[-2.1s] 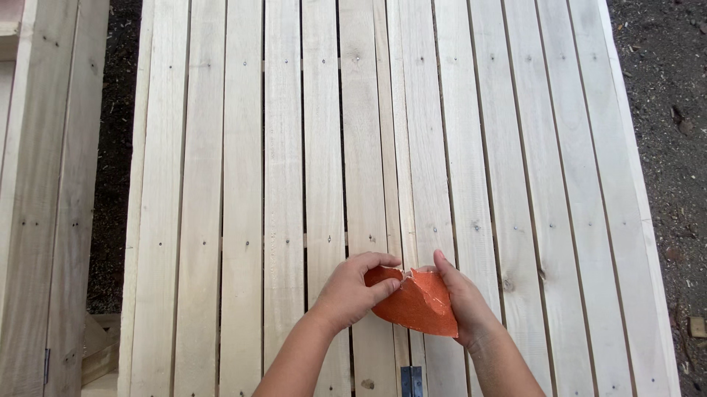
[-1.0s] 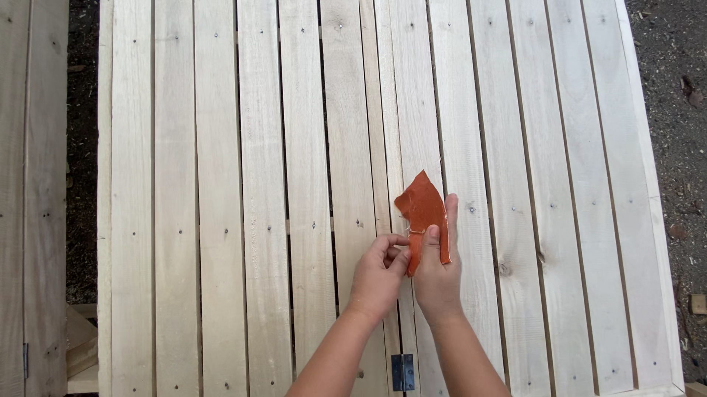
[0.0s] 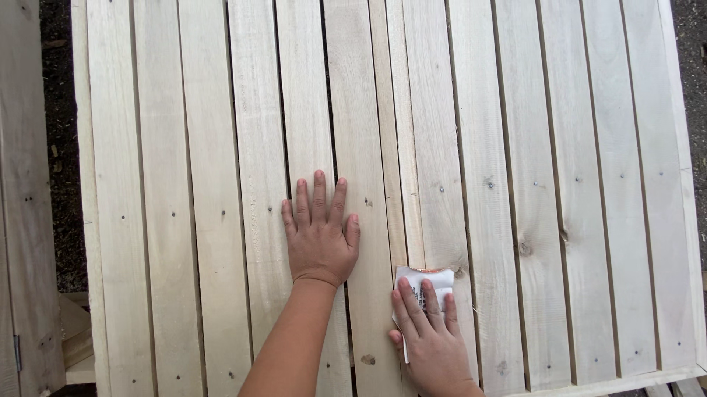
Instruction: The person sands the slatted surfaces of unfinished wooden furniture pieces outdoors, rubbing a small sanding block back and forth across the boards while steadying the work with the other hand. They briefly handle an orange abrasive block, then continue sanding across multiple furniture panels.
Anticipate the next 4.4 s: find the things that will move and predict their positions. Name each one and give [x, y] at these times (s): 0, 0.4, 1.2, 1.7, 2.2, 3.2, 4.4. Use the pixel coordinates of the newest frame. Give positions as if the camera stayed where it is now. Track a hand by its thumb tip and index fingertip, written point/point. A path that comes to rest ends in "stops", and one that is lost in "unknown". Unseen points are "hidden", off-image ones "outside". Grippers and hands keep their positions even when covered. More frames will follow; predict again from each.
orange sandpaper with white backing: [424, 300] [426, 299] [409, 174] [410, 203] [380, 28] [296, 84] [148, 93]
left hand: [352, 217]/[339, 179] [354, 217]/[341, 179] [355, 198]/[340, 159] [349, 117]/[334, 78] [335, 121]/[313, 87] [218, 263]/[172, 262] [175, 299]/[126, 315]
right hand: [389, 325]/[396, 283] [390, 324]/[396, 284] [365, 204]/[390, 160] [376, 241]/[389, 195] [344, 70]/[356, 28] [277, 129]/[277, 88] [131, 141]/[129, 97]

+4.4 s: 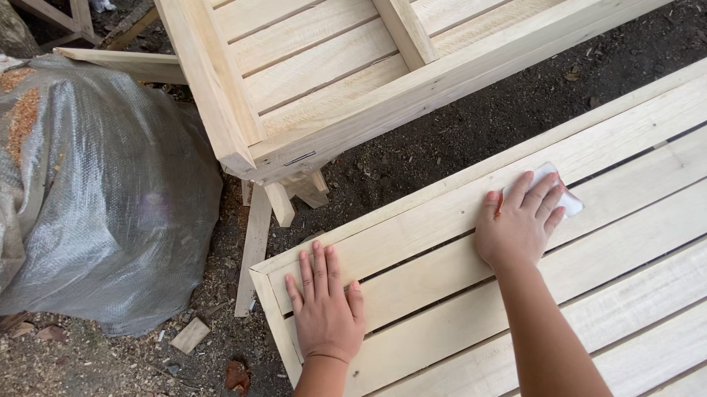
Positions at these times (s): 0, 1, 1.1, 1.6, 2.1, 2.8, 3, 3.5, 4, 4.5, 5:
orange sandpaper with white backing: [544, 194] [468, 163] [391, 187] [367, 194] [377, 181] [368, 179] [504, 127] [473, 135] [450, 146] [408, 165] [384, 176]
left hand: [352, 283]/[325, 247] [349, 269]/[314, 238] [347, 267]/[314, 236] [335, 251]/[296, 226] [328, 246]/[291, 221] [322, 248]/[287, 226] [322, 245]/[283, 224] [320, 245]/[278, 219] [324, 249]/[289, 226] [319, 241]/[282, 216] [322, 247]/[285, 223]
right hand: [486, 189]/[524, 169] [419, 171]/[450, 142] [354, 215]/[371, 176] [340, 226]/[349, 185] [345, 216]/[352, 175] [351, 217]/[345, 180] [460, 142]/[481, 106] [439, 149]/[450, 115] [419, 160]/[429, 138] [378, 182]/[387, 162] [355, 190]/[364, 163]

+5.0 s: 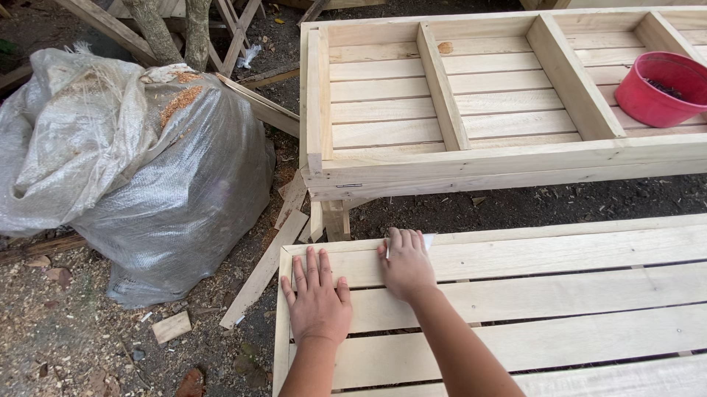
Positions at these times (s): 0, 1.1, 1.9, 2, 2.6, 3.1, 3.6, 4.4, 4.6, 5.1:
orange sandpaper with white backing: [409, 244] [428, 240] [412, 246] [382, 249] [406, 240] [403, 238] [409, 258] [410, 242] [492, 236] [468, 238]
right hand: [383, 246]/[395, 230] [408, 245]/[423, 230] [387, 248]/[403, 237] [360, 258]/[374, 238] [384, 257]/[397, 228] [383, 259]/[396, 232] [382, 281]/[394, 245] [382, 258]/[389, 233] [450, 233]/[466, 213] [430, 229]/[452, 208]

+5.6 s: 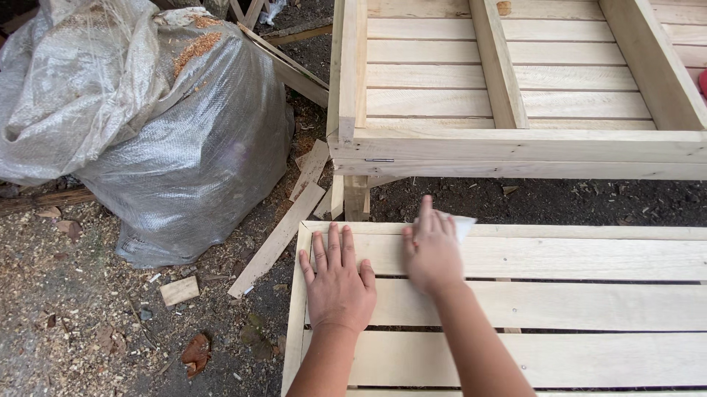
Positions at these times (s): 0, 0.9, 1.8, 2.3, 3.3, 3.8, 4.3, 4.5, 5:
orange sandpaper with white backing: [445, 230] [426, 228] [449, 256] [475, 231] [374, 221] [361, 227] [346, 225] [337, 216] [345, 228]
left hand: [364, 262]/[343, 225] [363, 261]/[343, 227] [363, 262]/[343, 223] [362, 265]/[344, 226] [309, 258]/[287, 244] [318, 254]/[292, 232] stops
right hand: [406, 228]/[429, 200] [402, 243]/[424, 208] [413, 276]/[424, 237] [445, 263]/[461, 230] [344, 250]/[357, 214] [331, 262]/[335, 219] [330, 263]/[326, 223] [323, 258]/[322, 220] [329, 269]/[320, 229]

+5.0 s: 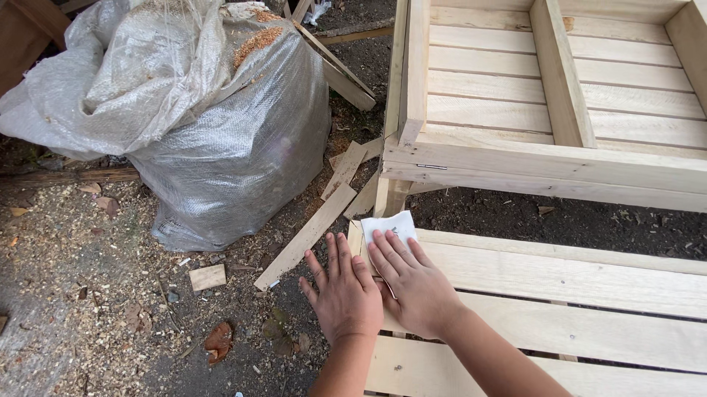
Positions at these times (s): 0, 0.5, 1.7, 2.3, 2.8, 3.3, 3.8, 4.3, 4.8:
orange sandpaper with white backing: [389, 235] [380, 222] [503, 244] [587, 248] [633, 270] [465, 245] [431, 240] [502, 259] [568, 299]
left hand: [357, 256]/[336, 232] [357, 255]/[334, 233] [359, 258]/[335, 234] [357, 256]/[334, 231] [360, 258]/[338, 230] [366, 260]/[344, 229] [379, 267]/[364, 233] [457, 311]/[438, 271] [461, 298]/[443, 255]
right hand: [370, 275]/[363, 233] [360, 264]/[361, 222] [478, 238]/[493, 234] [543, 244]/[561, 224] [589, 273]/[616, 244] [447, 278]/[450, 243] [402, 272]/[411, 238] [489, 297]/[496, 261] [515, 318]/[518, 283]

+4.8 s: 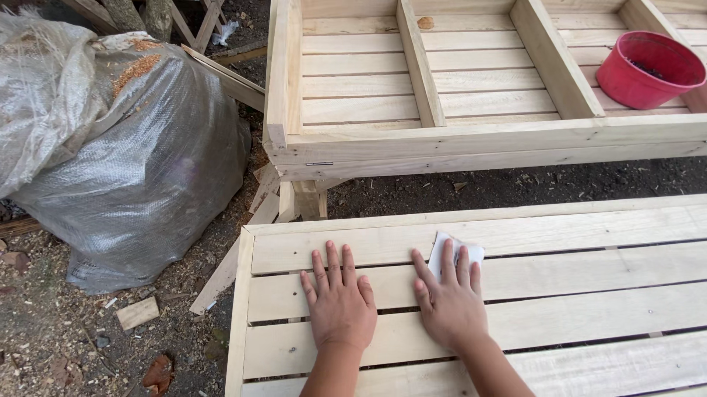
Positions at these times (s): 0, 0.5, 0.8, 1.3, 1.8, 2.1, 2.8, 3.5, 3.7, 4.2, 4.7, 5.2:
orange sandpaper with white backing: [455, 256] [436, 259] [428, 220] [429, 255] [422, 226] [468, 215] [385, 224] [382, 228] [551, 222] [432, 227] [389, 227] [536, 218]
left hand: [362, 273]/[342, 239] [365, 274]/[346, 239] [365, 274]/[345, 239] [363, 277]/[345, 241] [358, 275]/[347, 242] [345, 265]/[327, 233] [340, 263]/[321, 233] stops
right hand: [417, 282]/[416, 251] [411, 297]/[416, 259] [418, 234]/[427, 211] [411, 284]/[424, 245] [401, 256]/[409, 227] [430, 226]/[447, 201] [365, 249]/[378, 219] [358, 259]/[367, 226] [502, 225]/[522, 202] [391, 248]/[412, 216] [361, 252]/[378, 220] [493, 215]/[517, 196]

